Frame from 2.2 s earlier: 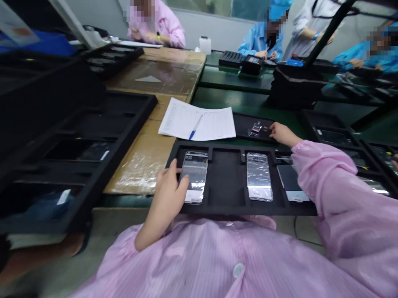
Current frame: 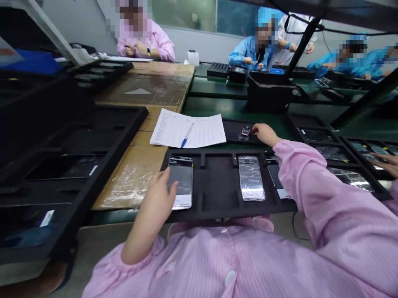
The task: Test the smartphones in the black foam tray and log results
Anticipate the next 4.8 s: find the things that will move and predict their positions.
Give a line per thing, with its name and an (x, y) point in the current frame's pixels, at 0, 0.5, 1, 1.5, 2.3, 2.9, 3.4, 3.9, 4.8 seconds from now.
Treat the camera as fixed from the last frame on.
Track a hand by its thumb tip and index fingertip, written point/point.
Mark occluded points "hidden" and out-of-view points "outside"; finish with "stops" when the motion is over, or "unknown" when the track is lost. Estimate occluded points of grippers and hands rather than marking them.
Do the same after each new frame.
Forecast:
smartphone in clear film: (251, 177) (257, 176) (250, 158) (234, 157) (223, 159) (234, 181) stops
smartphone with yellow tag: (279, 177) (279, 177) (279, 177) (279, 177) (279, 177) (279, 177) (290, 172) (260, 147) (247, 145)
small SIM card tray: (252, 130) (269, 154) (266, 191) (250, 185) hidden hidden hidden hidden hidden
small SIM card tray: hidden hidden hidden hidden hidden (262, 128) (301, 170) (280, 178) hidden
right hand: (257, 133)/(253, 133) (267, 146)/(264, 146) (266, 193)/(263, 188) (250, 187)/(256, 194) (247, 163)/(248, 159) (263, 127)/(265, 129) (302, 169)/(304, 170) (283, 180)/(280, 173) (259, 177)/(260, 180)

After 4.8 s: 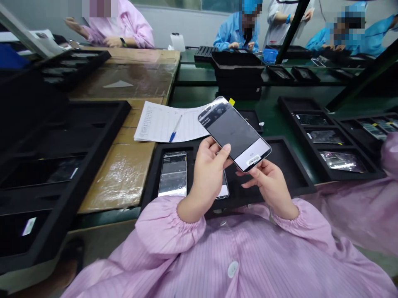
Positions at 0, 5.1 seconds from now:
smartphone with yellow tag: (234, 134) (248, 172)

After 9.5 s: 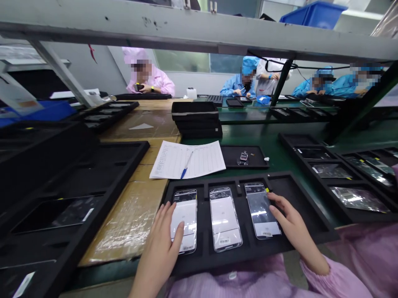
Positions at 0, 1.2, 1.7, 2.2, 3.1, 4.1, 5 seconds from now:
left hand: (179, 223)/(175, 205) (173, 236)/(170, 216) (178, 278)/(191, 256) (169, 257)/(182, 230) (170, 229)/(174, 215) stops
right hand: (270, 206)/(266, 198) (251, 234)/(241, 230) (257, 248)/(243, 243) (280, 224)/(271, 219) (270, 214)/(269, 200) (270, 213)/(268, 202) (274, 213)/(266, 208)

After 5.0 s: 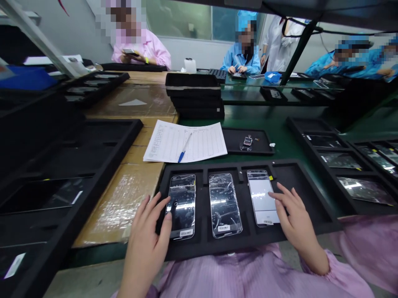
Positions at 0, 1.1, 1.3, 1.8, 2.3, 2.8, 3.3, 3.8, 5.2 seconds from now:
smartphone in clear film: (182, 206) (182, 206) (182, 206) (182, 206) (182, 206) (182, 206) (182, 206) (179, 218) (180, 210)
left hand: (169, 214)/(171, 199) (167, 215)/(170, 200) (168, 217)/(171, 200) (167, 191)/(171, 178) (180, 176)/(179, 179) (176, 171)/(179, 176) (181, 176)/(180, 179) (175, 234)/(182, 188) (220, 222)/(216, 191)
right hand: (276, 202)/(268, 196) (271, 213)/(268, 199) (266, 213)/(265, 199) (266, 213)/(264, 201) (264, 211)/(261, 202) (263, 212)/(259, 203) (245, 227)/(238, 206) (247, 224)/(242, 203) (266, 212)/(263, 219)

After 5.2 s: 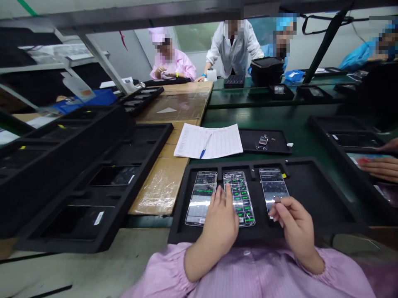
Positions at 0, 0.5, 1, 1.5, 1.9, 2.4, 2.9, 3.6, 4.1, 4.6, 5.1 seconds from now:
smartphone in clear film: (240, 198) (243, 190) (234, 183) (230, 188) (241, 187) (240, 196) stops
smartphone with yellow tag: (275, 193) (275, 193) (275, 193) (275, 193) (275, 193) (284, 189) (283, 171) (274, 164) (278, 190) (276, 194) (276, 194)
small silver USB test plug: (277, 199) (266, 206) (255, 214) (300, 195) (305, 196) (320, 207) (309, 205) (293, 202) (328, 200) hidden hidden
left hand: (233, 211)/(231, 184) (247, 194)/(241, 180) (233, 181)/(228, 175) (229, 182)/(220, 174) (258, 194)/(255, 176) (292, 196)/(277, 178) (288, 180)/(271, 161) (276, 170)/(256, 154) (283, 193)/(272, 174) (186, 187)/(183, 173) (171, 197)/(175, 187)
right hand: (277, 204)/(273, 211) (276, 216)/(288, 229) (246, 217)/(249, 222) (300, 198)/(300, 212) (309, 199)/(306, 210) (327, 209)/(324, 221) (293, 205)/(287, 209) (295, 204)/(293, 218) (333, 201)/(335, 216) (283, 134)/(288, 141) (280, 124)/(276, 133)

